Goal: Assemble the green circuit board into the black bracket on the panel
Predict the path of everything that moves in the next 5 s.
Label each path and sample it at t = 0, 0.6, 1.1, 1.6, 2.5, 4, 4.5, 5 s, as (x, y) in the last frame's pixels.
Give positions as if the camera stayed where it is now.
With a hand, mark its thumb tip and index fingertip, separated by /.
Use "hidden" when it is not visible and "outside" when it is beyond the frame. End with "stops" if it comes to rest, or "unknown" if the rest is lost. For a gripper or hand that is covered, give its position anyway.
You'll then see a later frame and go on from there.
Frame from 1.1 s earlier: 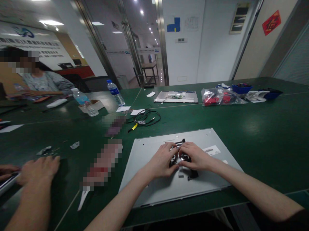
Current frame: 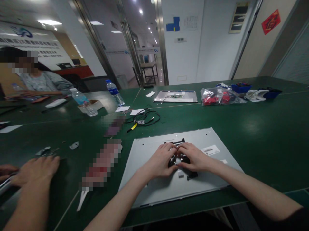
gray metal panel with black bracket: (179, 165) (179, 165) (179, 165) (179, 165) (179, 165) (180, 166) (182, 168) (191, 168)
green circuit board with ribbon cable: (178, 157) (177, 157) (178, 157) (178, 157) (178, 157) (177, 157) (178, 158) (189, 158)
left hand: (179, 168)/(179, 156) (177, 165)/(180, 156) (180, 167)/(180, 158) (180, 167)/(181, 156) (177, 163)/(178, 156) (148, 176)/(147, 165) (135, 200)/(131, 183) (137, 193)/(136, 178)
right hand: (180, 165)/(179, 158) (180, 167)/(178, 157) (180, 168)/(179, 155) (179, 168)/(179, 155) (180, 166)/(179, 153) (212, 171)/(207, 156) (215, 178)/(211, 162) (228, 180)/(222, 162)

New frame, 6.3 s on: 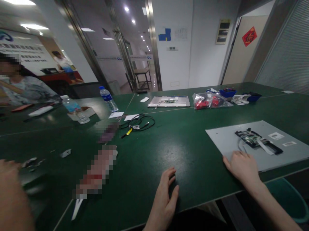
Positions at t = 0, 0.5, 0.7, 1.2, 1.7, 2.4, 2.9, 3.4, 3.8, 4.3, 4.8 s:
gray metal panel with black bracket: (261, 144) (264, 142) (265, 141) (268, 139) (195, 167) (179, 174) (173, 167) (171, 164) stops
green circuit board with ribbon cable: (252, 137) (258, 136) (260, 136) (266, 135) (190, 162) (177, 164) (171, 158) (171, 156) stops
left hand: (176, 186)/(177, 171) (177, 188)/(178, 174) (178, 188)/(180, 176) (179, 188)/(181, 177) (157, 187)/(157, 171) (154, 201)/(146, 176) (154, 185)/(148, 166) (169, 159)/(170, 149) (169, 157)/(169, 154) (165, 167)/(171, 148) (165, 169)/(166, 143)

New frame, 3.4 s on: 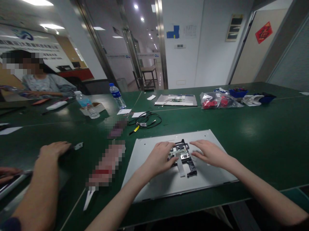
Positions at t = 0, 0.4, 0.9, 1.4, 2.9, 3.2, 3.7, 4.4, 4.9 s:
left hand: (177, 158)/(178, 148) (177, 156)/(177, 153) (173, 166)/(179, 147) (172, 167)/(173, 141) (172, 166)/(174, 141) (176, 159)/(177, 147) (179, 163)/(181, 157) (180, 165)/(182, 155) (181, 166)/(184, 154)
right hand: (193, 153)/(189, 144) (185, 148)/(185, 149) (189, 144)/(185, 139) (190, 148)/(183, 137) (187, 159)/(185, 154) stops

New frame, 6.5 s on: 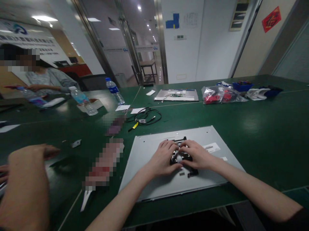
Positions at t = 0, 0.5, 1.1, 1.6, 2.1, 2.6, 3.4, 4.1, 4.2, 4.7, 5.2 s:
right hand: (183, 162)/(180, 155) (184, 164)/(181, 154) (182, 161)/(180, 154) (181, 160)/(177, 147) (180, 151)/(179, 151) (179, 151)/(178, 151) (181, 150)/(180, 150) (181, 150)/(180, 150) (181, 150)/(181, 150) (181, 149)/(181, 149) (181, 158)/(180, 154)

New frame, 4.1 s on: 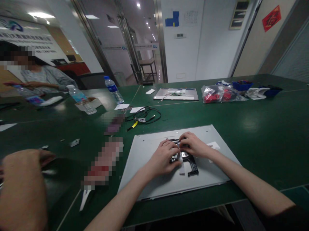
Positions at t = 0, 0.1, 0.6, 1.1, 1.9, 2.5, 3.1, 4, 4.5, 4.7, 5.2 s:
left hand: (181, 164)/(181, 157) (181, 164)/(181, 157) (181, 164)/(182, 155) (180, 164)/(181, 155) (181, 165)/(181, 153) (181, 165)/(180, 154) (182, 166)/(180, 154) (181, 164)/(179, 155) (179, 164)/(181, 155) (178, 162)/(180, 154) (176, 156)/(177, 154)
right hand: (181, 149)/(180, 149) (181, 149)/(180, 149) (181, 148)/(180, 148) (181, 157)/(180, 154) (181, 161)/(180, 156) (182, 161)/(180, 155) (182, 161)/(178, 151) (182, 149)/(182, 148) stops

